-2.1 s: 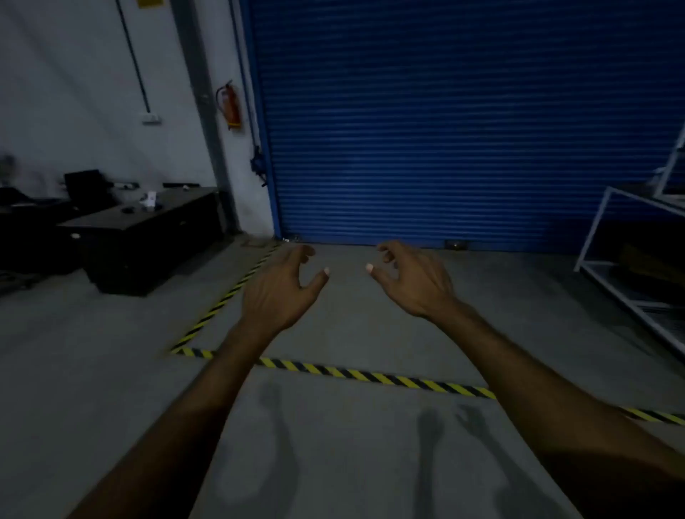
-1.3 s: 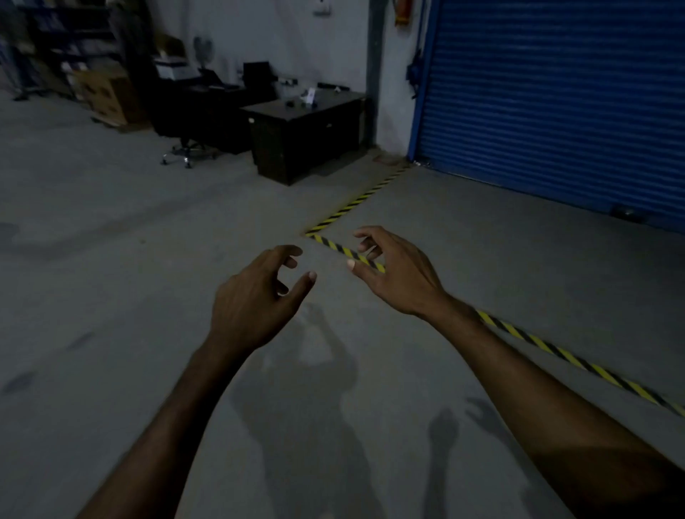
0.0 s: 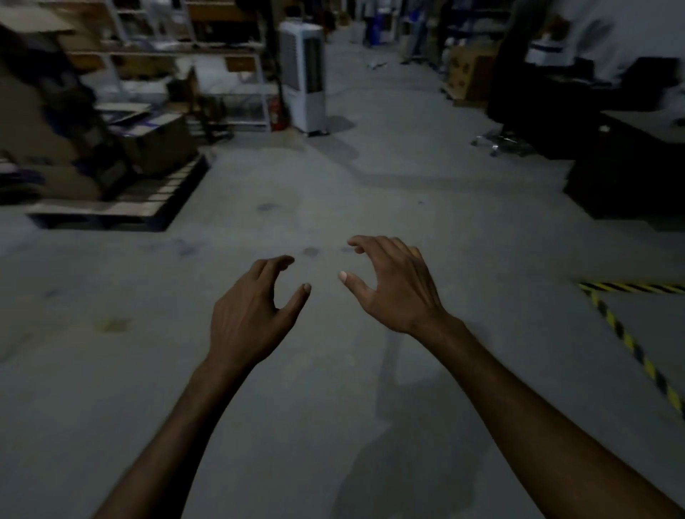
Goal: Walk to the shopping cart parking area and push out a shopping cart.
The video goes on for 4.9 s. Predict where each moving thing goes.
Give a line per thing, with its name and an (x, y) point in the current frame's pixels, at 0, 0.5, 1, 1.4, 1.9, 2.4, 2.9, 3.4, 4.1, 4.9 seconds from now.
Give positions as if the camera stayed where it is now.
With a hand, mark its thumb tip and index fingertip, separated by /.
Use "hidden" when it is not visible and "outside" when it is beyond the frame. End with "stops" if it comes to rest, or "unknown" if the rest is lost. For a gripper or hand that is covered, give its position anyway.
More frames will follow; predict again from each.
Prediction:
left hand: (302, 285)/(285, 256) outside outside outside outside outside outside outside unknown
right hand: (340, 274)/(347, 243) (49, 316)/(67, 283) outside outside outside outside outside outside outside unknown

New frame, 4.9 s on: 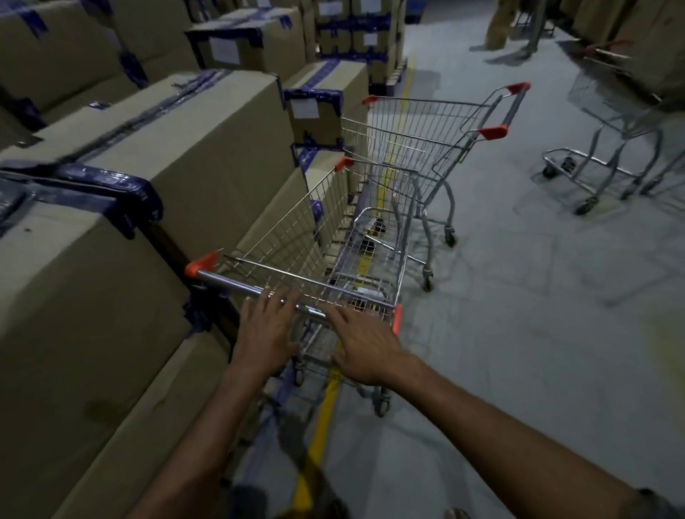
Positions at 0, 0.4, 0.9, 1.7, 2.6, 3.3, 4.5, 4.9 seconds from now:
metal shopping cart with red handle ends: (337, 251) (348, 252) (355, 267) (364, 306) (365, 391) outside outside outside
left hand: (294, 354)/(296, 298) (293, 344)/(301, 307) (332, 369)/(337, 343) outside/(392, 492) outside unknown
right hand: (333, 351)/(322, 301) (346, 350)/(336, 309) (388, 375)/(398, 359) outside/(484, 486) outside unknown

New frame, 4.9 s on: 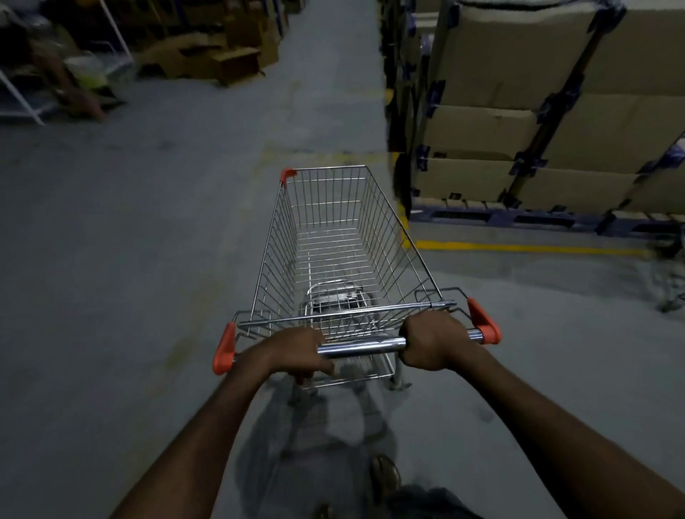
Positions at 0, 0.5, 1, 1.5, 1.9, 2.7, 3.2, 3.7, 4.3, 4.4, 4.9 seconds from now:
metal shopping cart with red handle ends: (337, 262) (291, 273) (233, 280) (121, 297) (44, 285) outside outside outside outside outside outside
left hand: (333, 373)/(323, 364) (302, 384)/(289, 373) (257, 389)/(246, 374) (172, 395)/(166, 377) (115, 373)/(107, 369) outside outside outside outside outside outside
right hand: (406, 350)/(415, 346) (365, 344)/(368, 337) (317, 340)/(321, 331) (236, 338)/(241, 329) (181, 315)/(187, 307) (26, 277)/(34, 274) outside outside outside outside outside

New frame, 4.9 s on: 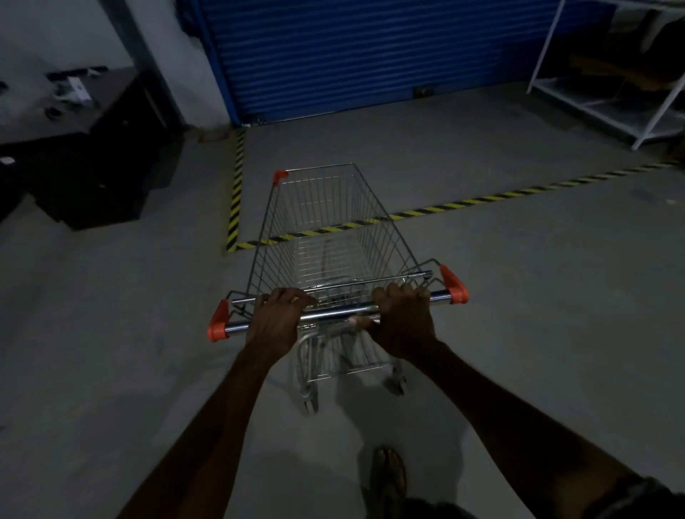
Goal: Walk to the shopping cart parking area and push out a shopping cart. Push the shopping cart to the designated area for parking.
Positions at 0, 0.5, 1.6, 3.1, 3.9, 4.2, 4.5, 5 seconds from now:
metal shopping cart with red handle ends: (330, 244) (302, 186) (248, 117) (239, 87) (254, 112) (254, 112) hidden hidden
left hand: (281, 334)/(310, 308) (266, 243)/(277, 232) (228, 144)/(228, 138) (228, 94)/(231, 95) (284, 68)/(287, 59) (343, 79)/(351, 64) (407, 92)/(420, 73) (529, 151)/(559, 133)
right hand: (351, 315)/(381, 307) (311, 221)/(333, 217) (253, 134)/(266, 130) (244, 89)/(257, 89) (297, 72)/(309, 69) (352, 76)/(365, 71) (412, 95)/(429, 91) (520, 150)/(547, 150)

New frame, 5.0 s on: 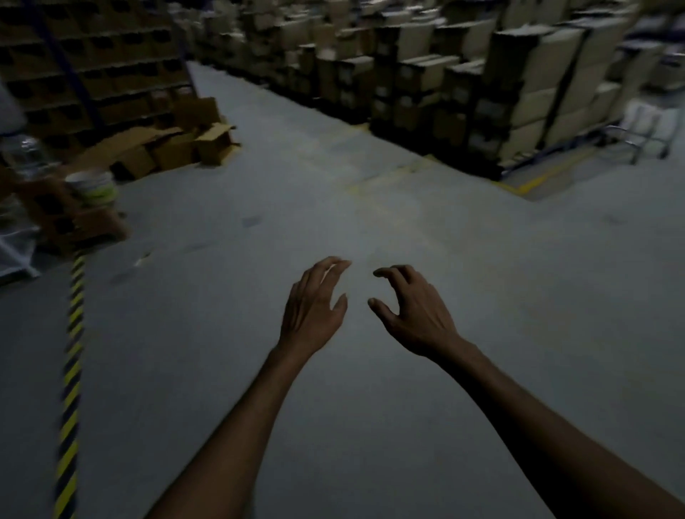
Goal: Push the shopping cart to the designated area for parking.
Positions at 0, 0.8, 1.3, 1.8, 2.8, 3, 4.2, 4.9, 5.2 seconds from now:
left hand: (343, 295)/(346, 261) (594, 197)/(592, 177) (655, 138)/(658, 118) outside outside outside outside outside outside
right hand: (371, 298)/(377, 273) (642, 214)/(661, 196) outside outside outside outside outside outside outside

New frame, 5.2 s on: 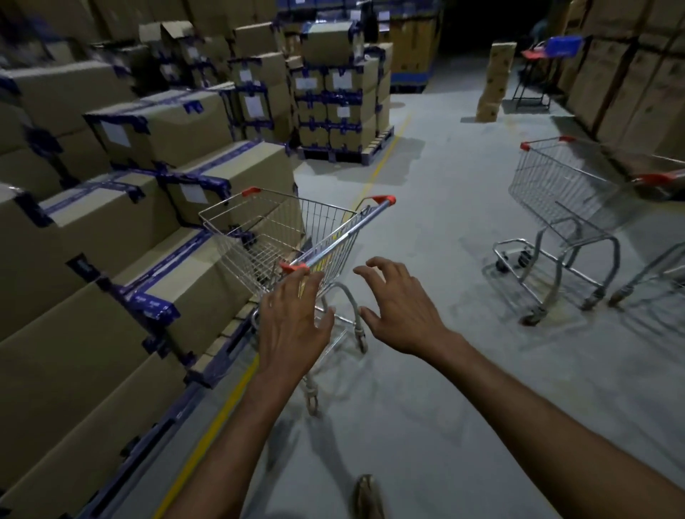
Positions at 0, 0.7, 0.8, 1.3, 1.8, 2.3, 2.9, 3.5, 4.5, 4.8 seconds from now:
metal shopping cart with red handle ends: (294, 251) (294, 254) (290, 254) (284, 264) (302, 292) (310, 335) (322, 475) outside hidden hidden
left hand: (329, 309)/(318, 275) (336, 251)/(333, 230) (336, 249)/(331, 232) (355, 250)/(340, 255) (428, 276)/(415, 271) (497, 289)/(479, 312) (594, 387)/(596, 412) outside unknown
right hand: (360, 307)/(358, 266) (353, 238)/(344, 222) (354, 241)/(346, 230) (364, 249)/(359, 246) (440, 258)/(416, 269) (488, 284)/(467, 291) (573, 375)/(532, 380) outside unknown

